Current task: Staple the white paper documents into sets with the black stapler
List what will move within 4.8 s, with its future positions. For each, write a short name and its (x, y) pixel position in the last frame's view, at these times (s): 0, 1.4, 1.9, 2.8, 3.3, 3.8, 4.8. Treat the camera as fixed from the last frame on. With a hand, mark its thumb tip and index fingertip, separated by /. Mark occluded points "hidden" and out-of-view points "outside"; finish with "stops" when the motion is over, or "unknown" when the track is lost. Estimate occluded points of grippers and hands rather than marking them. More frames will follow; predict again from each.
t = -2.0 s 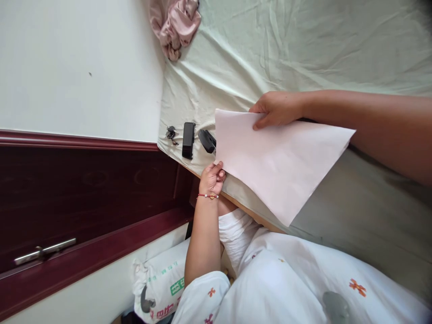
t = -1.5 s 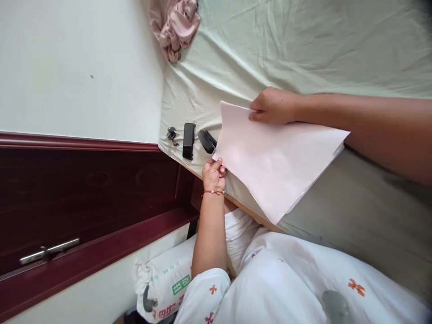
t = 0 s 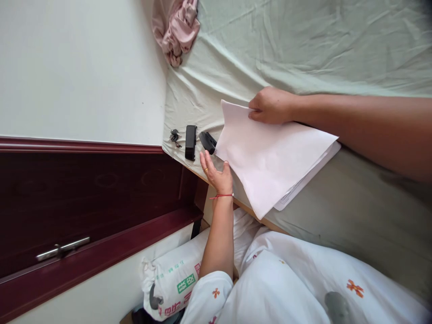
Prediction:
stack of white paper documents: (271, 157) (261, 135) (268, 152) (254, 151) (251, 149) (249, 151) (253, 144)
left hand: (225, 163)/(206, 150) (224, 165)/(207, 146) (206, 166)/(220, 151) (222, 163)/(220, 163) (213, 165)/(216, 162) stops
right hand: (254, 115)/(263, 116) (255, 99)/(265, 100) (249, 119)/(247, 116) (253, 127)/(242, 120) (256, 121)/(248, 119) (257, 120)/(251, 119) (256, 116)/(246, 113)

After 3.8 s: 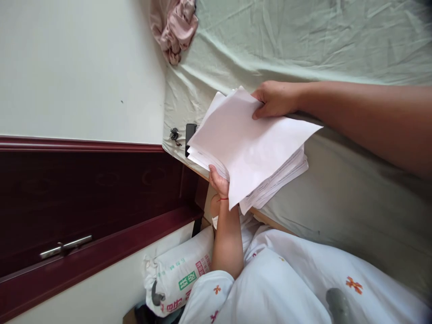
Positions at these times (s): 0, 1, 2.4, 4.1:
stack of white paper documents: (248, 148) (253, 142) (254, 144) (166, 101)
left hand: (209, 164)/(214, 159) (212, 165)/(214, 161) (233, 159)/(228, 157) (174, 134)/(169, 131)
right hand: (257, 117)/(251, 116) (255, 113)/(246, 110) (253, 116)/(246, 110) (238, 113)/(241, 116)

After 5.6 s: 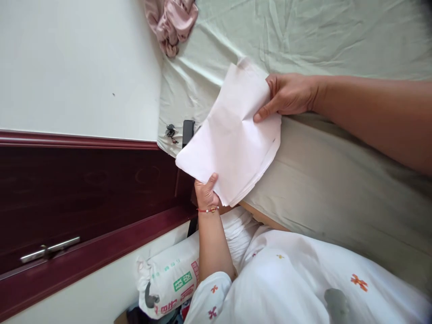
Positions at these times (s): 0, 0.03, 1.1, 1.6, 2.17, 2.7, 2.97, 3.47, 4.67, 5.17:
stack of white paper documents: (233, 137) (229, 135) (204, 117) (209, 118) (219, 119) (225, 125) (214, 113) (211, 110) (277, 165) (278, 161)
left hand: (215, 172)/(207, 162) (212, 171)/(203, 162) (201, 173)/(193, 163) (218, 168)/(202, 160) (213, 174)/(200, 165) (218, 168)/(204, 160) (221, 167)/(209, 160) (208, 164)/(209, 161) (228, 160)/(219, 171) (223, 155)/(216, 158)
right hand: (257, 127)/(251, 117) (256, 123)/(250, 114) (250, 123)/(252, 120) (253, 123)/(256, 118) (255, 123)/(249, 115) (253, 126)/(246, 114) (253, 127)/(249, 116) (251, 122)/(256, 115) (255, 130)/(262, 127) (254, 118)/(265, 118)

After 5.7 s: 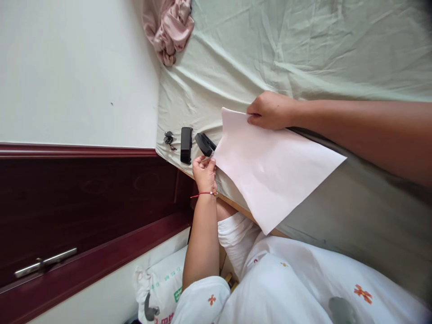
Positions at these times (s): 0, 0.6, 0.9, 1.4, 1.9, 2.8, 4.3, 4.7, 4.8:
stack of white paper documents: (273, 166) (272, 164) (275, 163) (272, 160) (263, 139) (251, 142) hidden (247, 144) (247, 146)
left hand: (214, 158)/(204, 158) (210, 165)/(211, 149) (212, 168)/(214, 150) (213, 163)/(208, 149) (204, 171)/(214, 164) (230, 165)/(229, 165) unknown
right hand: (249, 122)/(261, 121) (248, 121)/(260, 120) (251, 120)/(261, 119) (251, 114)/(260, 116) (250, 95)/(252, 100) (244, 109)/(246, 110) unknown

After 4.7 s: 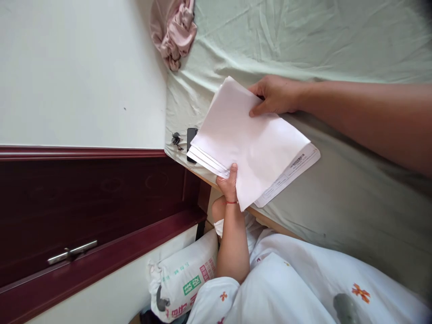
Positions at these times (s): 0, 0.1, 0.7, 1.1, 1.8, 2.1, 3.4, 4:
stack of white paper documents: (248, 142) (248, 144) (249, 145) (250, 145) (246, 142) (245, 143) (239, 144) (188, 137)
left hand: (236, 162)/(231, 161) (236, 161)/(230, 161) (235, 162)/(228, 161) (235, 162)/(230, 161) (229, 162)/(228, 161) (224, 163)/(226, 160) (226, 163)/(224, 159) (194, 158)/(182, 153)
right hand: (252, 117)/(243, 110) (251, 117)/(242, 110) (251, 117)/(244, 113) (252, 116)/(247, 113) (250, 115)/(244, 106) (252, 114)/(242, 108) (257, 119)/(247, 116) (250, 130)/(254, 133)

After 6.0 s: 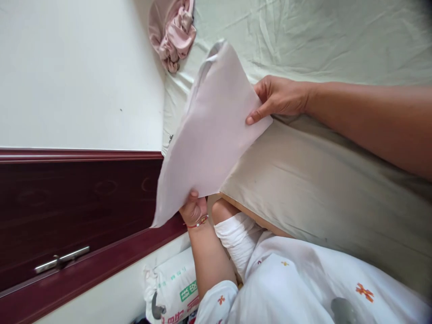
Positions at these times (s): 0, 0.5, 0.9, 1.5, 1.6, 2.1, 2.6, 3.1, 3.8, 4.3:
stack of white paper documents: (209, 133) (193, 123) (212, 135) (209, 124) (208, 122) (214, 131) (213, 135) (211, 132) (207, 130) (209, 155)
left hand: (197, 187)/(182, 175) (209, 183)/(192, 172) (221, 179)/(206, 168) (214, 176)/(199, 168) (216, 176)/(200, 167) (226, 175)/(212, 166) unknown
right hand: (246, 123)/(257, 123) (245, 129)/(244, 125) (248, 136)/(246, 130) (248, 129)/(241, 121) (247, 128)/(240, 119) (249, 129)/(248, 123) (250, 134)/(246, 127) (252, 136)/(248, 128) (251, 138)/(252, 128) (248, 132)/(232, 103)

